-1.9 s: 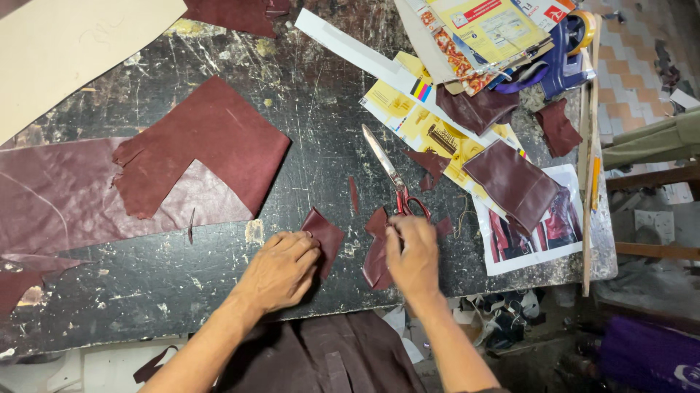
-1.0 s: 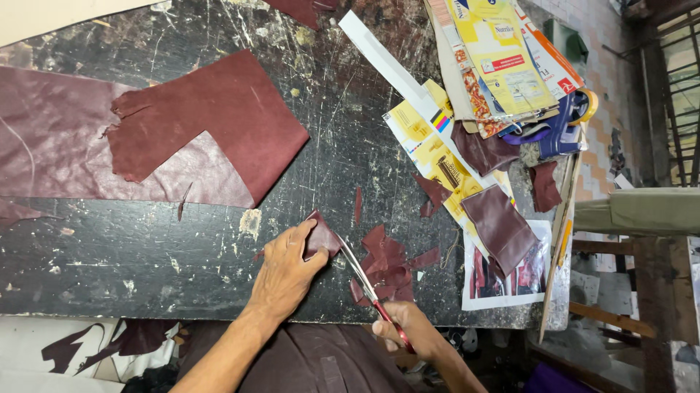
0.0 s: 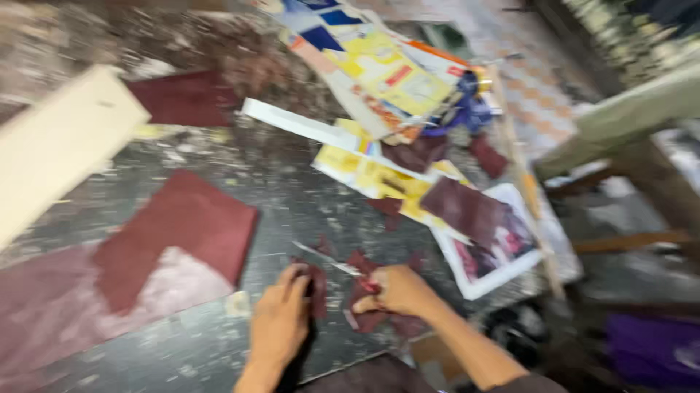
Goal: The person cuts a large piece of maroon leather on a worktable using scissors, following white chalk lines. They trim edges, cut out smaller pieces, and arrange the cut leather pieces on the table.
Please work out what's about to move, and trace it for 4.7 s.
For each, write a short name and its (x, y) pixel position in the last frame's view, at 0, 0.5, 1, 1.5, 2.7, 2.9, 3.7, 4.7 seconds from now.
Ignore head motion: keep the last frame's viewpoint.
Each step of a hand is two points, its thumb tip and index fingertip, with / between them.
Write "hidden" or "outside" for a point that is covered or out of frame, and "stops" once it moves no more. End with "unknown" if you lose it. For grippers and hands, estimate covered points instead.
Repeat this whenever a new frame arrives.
red-handled scissors: (348, 270) (368, 227) (377, 235) (377, 235) (377, 235) (377, 235) (377, 235) (377, 216)
small rectangular maroon leather piece: (313, 288) (297, 287) (297, 319) (322, 316) (337, 300) (337, 302) (434, 240) (457, 208)
left hand: (302, 302)/(302, 278) (287, 283)/(287, 274) outside outside (249, 295)/(238, 291) (265, 307)/(257, 301) (266, 305)/(251, 284) outside
right hand: (362, 310)/(386, 295) (373, 251)/(383, 221) (302, 309)/(294, 293) (334, 300)/(335, 292) (363, 288)/(364, 287) (377, 274)/(367, 287) (474, 229)/(471, 221) (395, 241)/(397, 224)

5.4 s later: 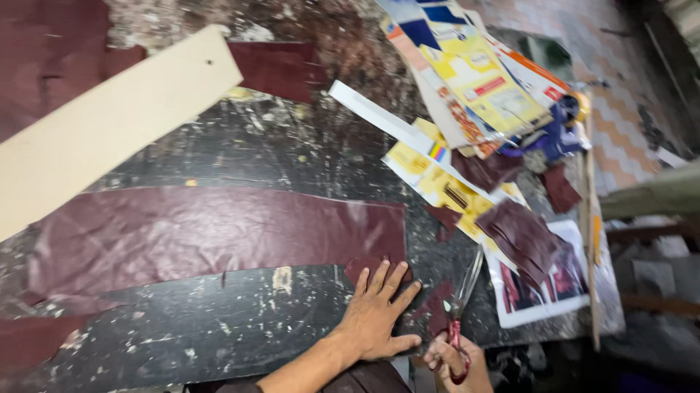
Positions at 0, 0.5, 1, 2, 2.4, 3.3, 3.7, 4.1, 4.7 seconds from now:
red-handled scissors: (457, 311) (458, 349) (444, 275) (430, 274) (481, 280) (470, 274) (447, 265) (434, 260) (411, 254)
long narrow maroon leather panel: (224, 231) (251, 235) (246, 228) (234, 228) (236, 229) (263, 246) (263, 246) (258, 247) (245, 245)
small maroon leather offcut: (372, 273) (394, 287) (383, 278) (400, 292) (412, 327) stops
left hand: (416, 342)/(416, 284) (405, 309)/(394, 295) (398, 295)/(398, 283) (415, 316)/(409, 304) (398, 250)/(395, 250) (417, 300)/(418, 290) stops
right hand: (440, 345)/(435, 348) (460, 376)/outside (466, 294)/(480, 292) (449, 300)/(464, 288) (494, 301)/(508, 308) (479, 301)/(499, 298) (455, 295)/(477, 282) (443, 289)/(461, 278) (415, 282)/(434, 274)

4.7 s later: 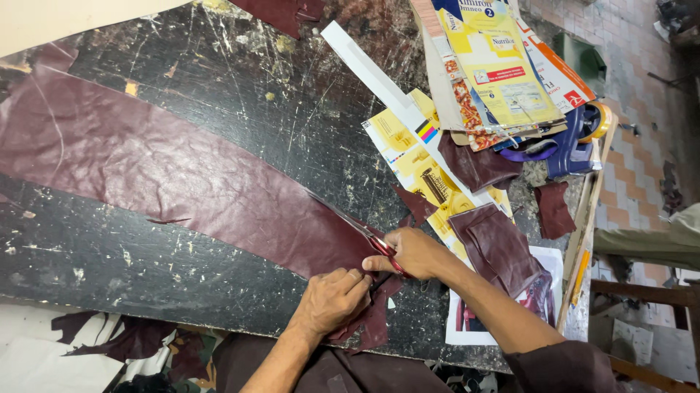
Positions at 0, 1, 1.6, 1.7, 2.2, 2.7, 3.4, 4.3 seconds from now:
red-handled scissors: (369, 235) (391, 269) (183, 281) (175, 283) (179, 284) (206, 260) (178, 204) (221, 142)
long narrow maroon leather panel: (180, 175) (294, 205) (283, 200) (277, 201) (274, 202) (275, 199) (272, 193) (274, 200)
left hand: (364, 289)/(366, 279) (345, 286)/(357, 274) (156, 250)/(150, 229) (153, 248)/(151, 234) (153, 250)/(151, 238) (154, 249)/(150, 236) (152, 246)/(148, 233) (180, 205)/(130, 158)
right hand: (366, 268)/(392, 265) (392, 306)/(389, 302) (186, 314)/(181, 343) (169, 311)/(159, 342) (169, 314)/(176, 349) (205, 292)/(234, 313) (178, 235)/(206, 253) (225, 168)/(264, 152)

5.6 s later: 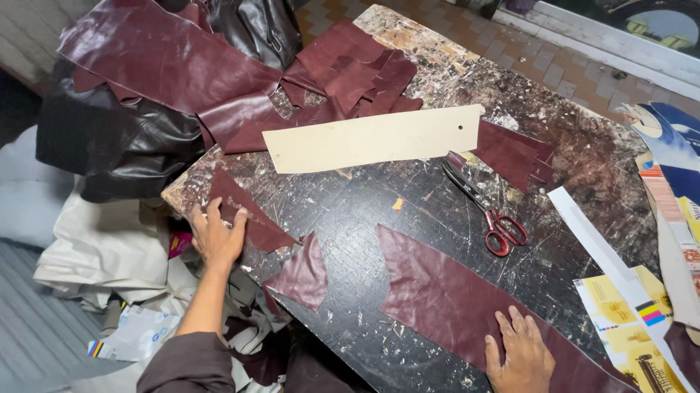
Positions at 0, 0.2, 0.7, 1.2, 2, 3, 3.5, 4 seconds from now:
long narrow maroon leather panel: (487, 317) (487, 317) (487, 317) (487, 317) hidden (540, 369) (535, 304) (444, 279)
wide maroon leather panel with chalk lines: (164, 60) (164, 60) (164, 60) (156, 53) (120, 11) (347, 267) (315, 270) (315, 270)
jagged maroon leather scrap with slit: (246, 216) (286, 224) hidden hidden hidden hidden hidden hidden
left hand: (251, 206)/(219, 187) (302, 254)/(287, 217) (216, 268)/(218, 253) (171, 120)/(181, 95) (171, 134)/(212, 134) (302, 232)/(269, 203) (531, 333)/(568, 275) (330, 219)/(347, 213)
right hand: (489, 340)/(499, 315) (492, 329)/(503, 306) (397, 178)/(369, 147) (369, 159)/(360, 131) (231, 11)/(237, 14) (541, 336)/(559, 319) (574, 330)/(573, 318) outside/(579, 386)

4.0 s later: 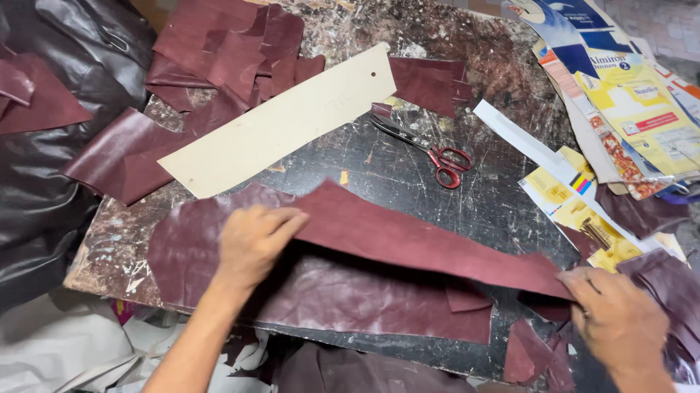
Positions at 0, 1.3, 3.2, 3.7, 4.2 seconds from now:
long narrow maroon leather panel: (421, 240) (348, 260) (355, 245) (297, 277) (21, 101)
left hand: (283, 231)/(299, 218) (249, 258)/(243, 233) (232, 260)/(235, 241) (208, 229)/(194, 233) outside
right hand: (571, 304)/(560, 279) (457, 308)/(466, 287) unknown

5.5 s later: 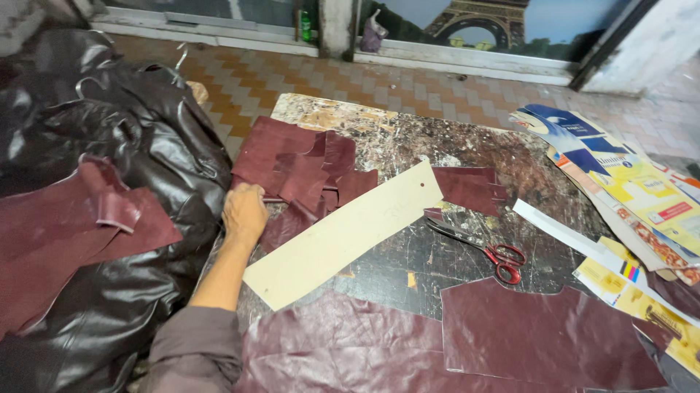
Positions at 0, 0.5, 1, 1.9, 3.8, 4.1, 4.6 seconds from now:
long shaped maroon leather panel: (293, 164) (303, 166) (322, 99) (403, 360) outside outside (431, 288)
maroon leather panel with folded end: hidden hidden (294, 151) (297, 323) (401, 320) stops
left hand: (263, 197)/(265, 187) (288, 129)/(295, 126) (297, 22)/(303, 15) (358, 290)/(374, 257) outside (298, 342)/(303, 336) (288, 235)/(294, 233)

